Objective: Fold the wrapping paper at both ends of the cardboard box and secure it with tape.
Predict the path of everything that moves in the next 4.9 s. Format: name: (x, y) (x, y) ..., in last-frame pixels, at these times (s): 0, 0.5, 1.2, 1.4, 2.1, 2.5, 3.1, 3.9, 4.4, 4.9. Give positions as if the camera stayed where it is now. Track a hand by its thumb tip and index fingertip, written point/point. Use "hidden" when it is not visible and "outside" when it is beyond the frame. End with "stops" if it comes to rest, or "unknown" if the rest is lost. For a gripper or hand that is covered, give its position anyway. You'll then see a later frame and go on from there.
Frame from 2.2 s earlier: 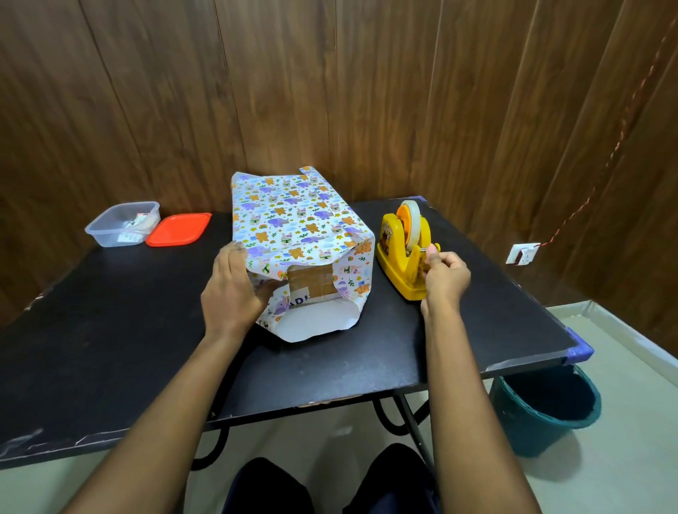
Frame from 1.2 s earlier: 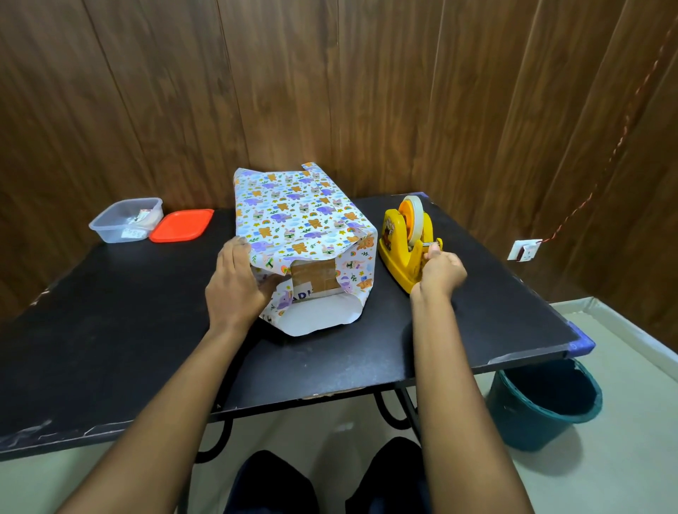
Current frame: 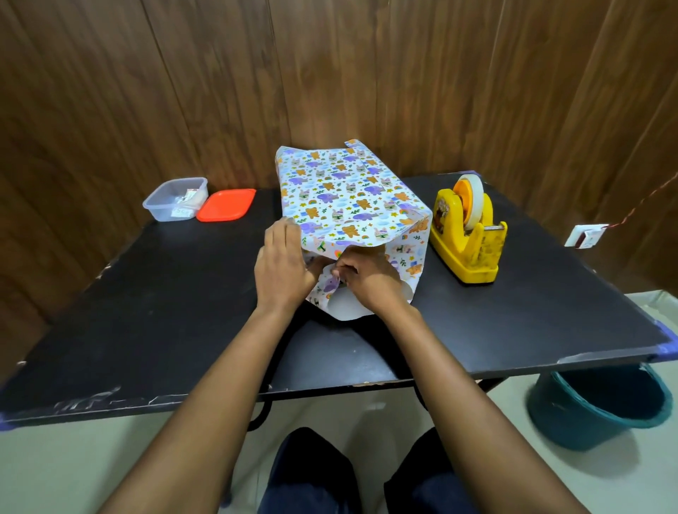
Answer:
left hand: (324, 259)/(294, 231) (322, 258)/(296, 232) (320, 257)/(294, 234) (307, 260)/(293, 237) (297, 248)/(293, 237) (300, 240)/(293, 234) stops
right hand: (337, 265)/(335, 273) (339, 258)/(343, 257) (414, 245)/(404, 250) (500, 209)/(504, 213) (473, 217)/(499, 214) (481, 224)/(490, 228) (493, 229)/(487, 237) (489, 236)/(480, 236) (494, 222)/(485, 238) (492, 225)/(488, 238)

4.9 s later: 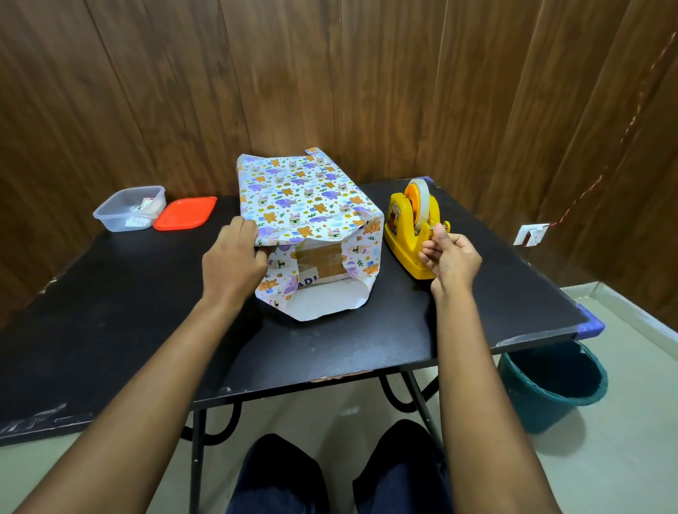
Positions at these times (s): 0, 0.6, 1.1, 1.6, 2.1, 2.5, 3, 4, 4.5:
piece of clear tape: (438, 228) (433, 247) (290, 257) (291, 271) (292, 287) (288, 286) (289, 301) (289, 290) (303, 260)
left hand: (256, 246)/(251, 241) (258, 245)/(252, 241) (259, 247)/(251, 241) (256, 245)/(251, 242) (259, 248)/(251, 238) (281, 276)/(283, 288) (287, 296)/(286, 305) (281, 283)/(279, 289) (255, 264)/(254, 239)
right hand: (437, 225)/(434, 236) (434, 246)/(428, 254) (290, 258)/(287, 266) (298, 243)/(303, 245) (294, 285)/(290, 285) (296, 291)/(292, 293) (294, 303)/(292, 310) (292, 294)/(299, 296) (305, 260)/(306, 267)

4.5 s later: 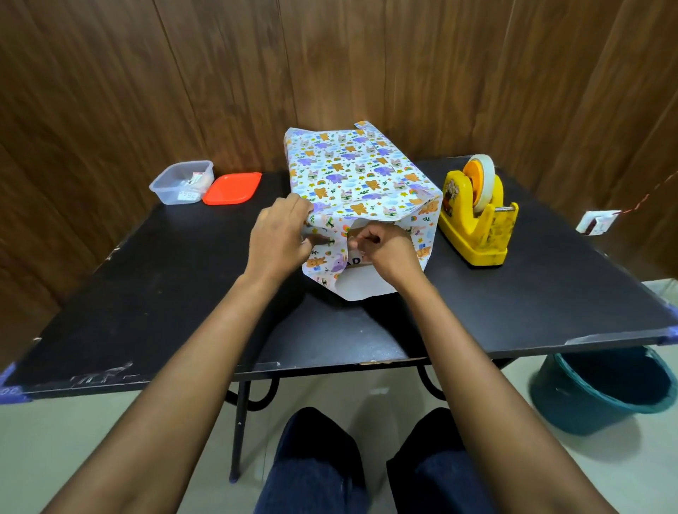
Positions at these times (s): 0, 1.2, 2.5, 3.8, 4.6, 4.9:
patterned wrapping paper: (361, 194) (362, 191) (359, 192) (348, 191) stops
left hand: (303, 241)/(303, 216) (318, 215)/(305, 219) (308, 214)/(323, 236) (297, 211)/(302, 237) (283, 214)/(288, 219) (302, 222)/(305, 215)
right hand: (355, 240)/(355, 247) (349, 219)/(357, 212) (439, 175)/(416, 220) (414, 190)/(402, 213) (412, 192)/(404, 203) (401, 200)/(391, 208)

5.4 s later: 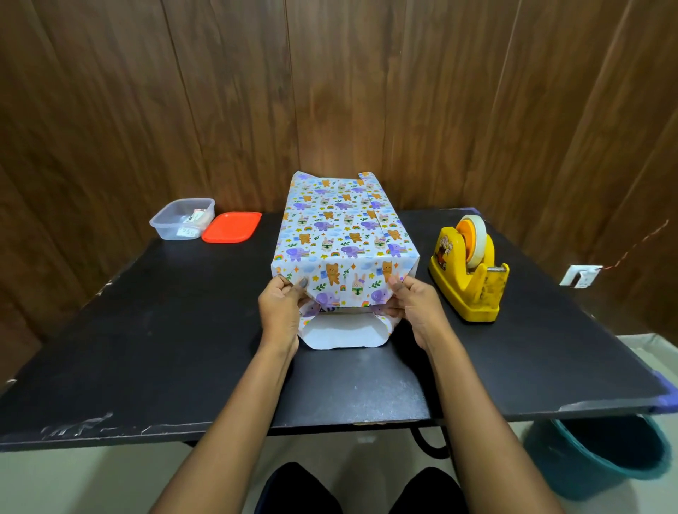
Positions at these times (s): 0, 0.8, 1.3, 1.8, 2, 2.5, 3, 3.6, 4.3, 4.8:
piece of clear tape: hidden hidden hidden hidden hidden hidden hidden (495, 270) (474, 279) (348, 295)
left hand: (307, 283)/(306, 277) (301, 286)/(301, 297) (299, 286)/(296, 292) (301, 285)/(303, 241) (306, 263)/(347, 261) (326, 282)/(372, 288) (321, 278)/(372, 289) (317, 278)/(371, 288) (301, 275)/(358, 278) (302, 280)/(358, 280)
right hand: (384, 278)/(376, 282) (383, 287)/(379, 287) (384, 291)/(383, 309) (383, 286)/(393, 304) (387, 285)/(403, 296) (390, 284)/(408, 303) (480, 255)/(491, 258) (494, 265)/(484, 283) (470, 279)/(460, 294) (348, 299)/(342, 307)

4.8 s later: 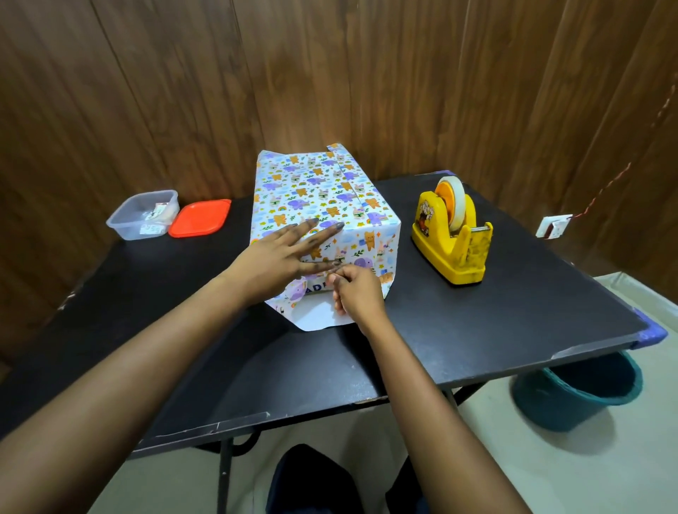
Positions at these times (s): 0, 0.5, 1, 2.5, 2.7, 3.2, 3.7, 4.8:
piece of clear tape: hidden hidden hidden hidden hidden (475, 229) (478, 232) (389, 244)
left hand: (283, 264)/(342, 257) (281, 264)/(332, 257) (280, 266)/(332, 258) (380, 246)/(365, 200) (376, 246)/(362, 201) (375, 246)/(363, 202) (372, 250)/(362, 206) (365, 256)/(361, 210)
right hand: (333, 277)/(328, 287) (342, 270)/(338, 279) (343, 275)/(346, 282) (479, 206)/(479, 229) (463, 216)/(476, 219) (470, 223)/(480, 241) (477, 229)/(476, 244) (389, 244)/(395, 253)

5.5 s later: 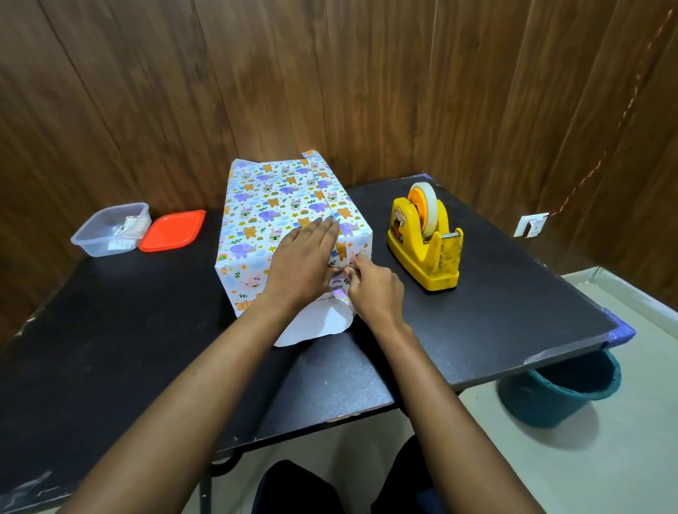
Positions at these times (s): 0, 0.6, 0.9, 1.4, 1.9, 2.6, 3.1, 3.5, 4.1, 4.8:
piece of clear tape: hidden hidden hidden hidden hidden (453, 238) (350, 266) (267, 283) (258, 286) (259, 286)
left hand: (341, 261)/(337, 212) (341, 264)/(336, 215) (346, 261)/(328, 233) (338, 265)/(330, 236) (376, 238)/(373, 219) (336, 251)/(337, 238) (267, 265)/(257, 232) (249, 274)/(246, 240) (247, 272)/(247, 238) (262, 280)/(247, 248)
right hand: (350, 265)/(353, 260) (346, 265)/(353, 277) (355, 265)/(357, 269) (360, 277)/(372, 283) (431, 222)/(442, 234) (452, 234)/(445, 251) (349, 264)/(347, 281) (266, 279)/(261, 295) (260, 285)/(253, 299) (271, 291)/(264, 299)

